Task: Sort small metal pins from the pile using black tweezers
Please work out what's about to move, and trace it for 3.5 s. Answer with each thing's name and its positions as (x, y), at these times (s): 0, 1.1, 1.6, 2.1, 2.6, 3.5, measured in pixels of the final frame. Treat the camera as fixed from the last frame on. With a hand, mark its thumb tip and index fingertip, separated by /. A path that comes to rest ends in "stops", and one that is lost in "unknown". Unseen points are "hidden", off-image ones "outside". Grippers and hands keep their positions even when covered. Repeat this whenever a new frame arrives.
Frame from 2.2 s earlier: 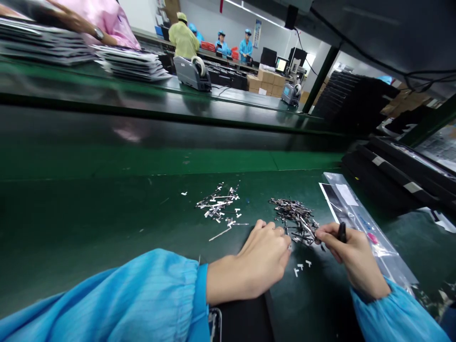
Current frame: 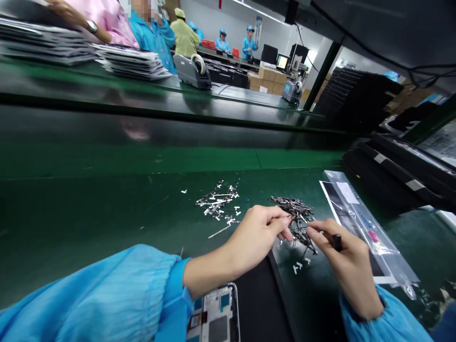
black tweezers: (334, 241) (339, 247) (341, 266) (323, 243) (333, 260) (320, 274)
small metal pin: hidden (301, 237) (304, 252) (303, 246) (290, 263) (272, 301)
left hand: (289, 218)/(296, 238) (302, 239)/(306, 246) (301, 244)/(303, 254) (301, 245)/(301, 251) (290, 261)/(290, 272) (273, 322)/(271, 334)
right hand: (309, 232)/(306, 231) (306, 239)/(305, 249) (310, 250)/(306, 256) (314, 237)/(308, 239) (292, 258)/(292, 269) (278, 269)/(279, 283)

